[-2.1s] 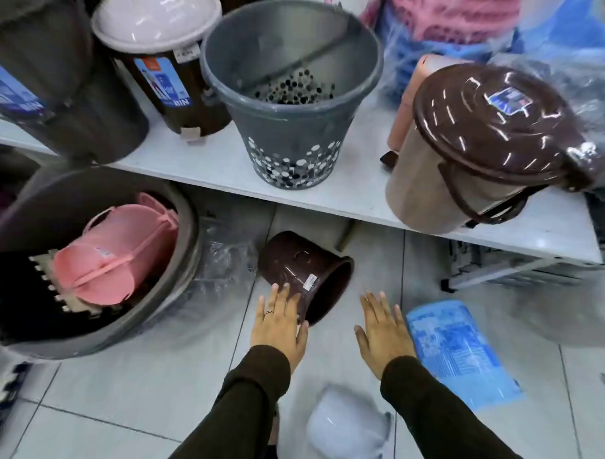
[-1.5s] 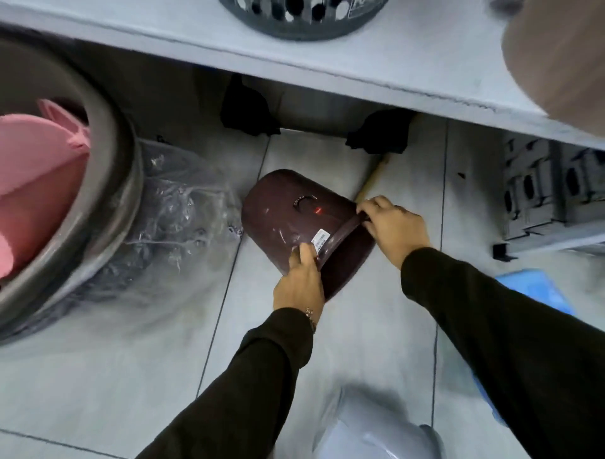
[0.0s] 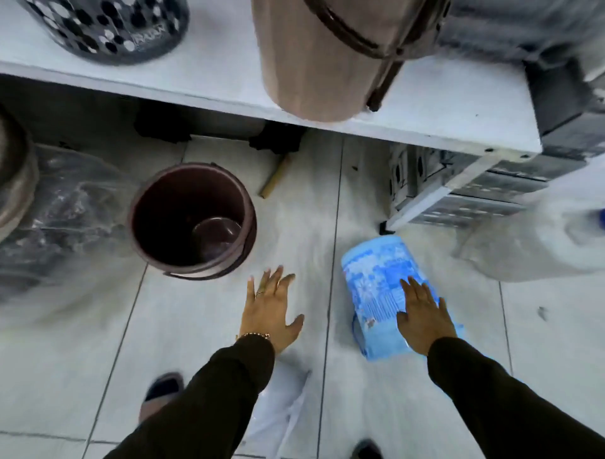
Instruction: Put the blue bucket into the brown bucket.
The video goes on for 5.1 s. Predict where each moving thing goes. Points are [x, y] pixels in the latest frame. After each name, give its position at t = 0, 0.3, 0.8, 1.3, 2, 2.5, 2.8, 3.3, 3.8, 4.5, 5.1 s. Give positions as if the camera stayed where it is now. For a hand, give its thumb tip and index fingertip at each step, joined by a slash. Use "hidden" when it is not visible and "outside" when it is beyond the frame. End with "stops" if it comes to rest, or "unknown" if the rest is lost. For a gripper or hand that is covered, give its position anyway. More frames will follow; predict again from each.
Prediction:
blue patterned plastic bucket: [389, 295] [389, 295] [408, 295] [401, 287] [401, 287] [401, 287] [401, 287] [401, 287] [403, 284] [388, 278] [155, 212]
small light gray bucket: [277, 407] [277, 407] [277, 407] [277, 407] [259, 412] [273, 439] [265, 403] [265, 396] stops
left hand: [309, 317]/[298, 276] [395, 374]/[377, 334] [372, 290]/[363, 282] [370, 302]/[347, 287] outside/[259, 437] [226, 448]/[222, 438] [226, 431]/[219, 422] [251, 424]/[239, 384] [371, 310]/[361, 299] [313, 314]/[300, 289] [46, 305]/[16, 290]
right hand: [409, 318]/[410, 282] [453, 357]/[448, 329] [452, 292]/[467, 263] [446, 310]/[461, 281] [329, 415]/[313, 384] [295, 397]/[286, 370] [312, 404]/[303, 361] [341, 388]/[361, 372] [397, 330]/[390, 328] [452, 338]/[460, 320] [242, 235]/[268, 198]

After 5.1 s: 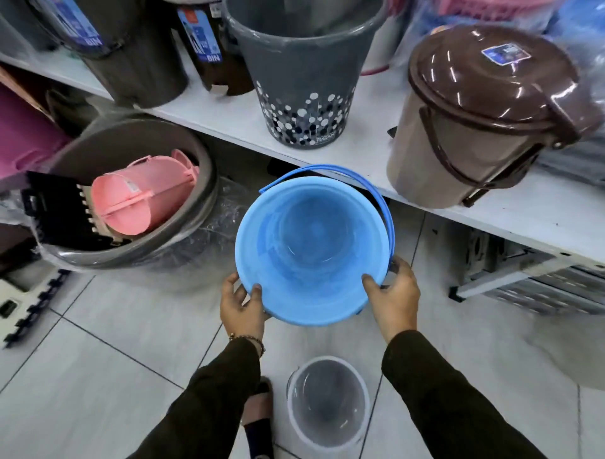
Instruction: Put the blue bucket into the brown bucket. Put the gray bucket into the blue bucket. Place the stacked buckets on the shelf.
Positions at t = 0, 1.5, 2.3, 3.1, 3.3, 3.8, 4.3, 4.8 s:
brown plastic bucket: [303, 252] [303, 252] [303, 252] [303, 252] [303, 252] [303, 252] [334, 297] [537, 112]
blue patterned plastic bucket: [314, 248] [294, 256] [294, 256] [294, 256] [294, 256] [292, 256] [263, 263] outside
small light gray bucket: [328, 403] [328, 403] [359, 370] [283, 253] [284, 254] [287, 254] [257, 260] outside
left hand: [257, 287]/[242, 275] [287, 340]/[279, 314] [320, 375]/[312, 331] [254, 264]/[242, 236] [258, 264]/[239, 243] [262, 262]/[253, 263] [223, 268]/[213, 266] outside/[1, 88]
right hand: [366, 276]/[386, 256] [348, 356]/[367, 339] [398, 390]/[399, 381] [318, 264]/[320, 260] [311, 270]/[330, 263] [298, 268]/[317, 293] [273, 294]/[291, 303] [134, 110]/[313, 176]

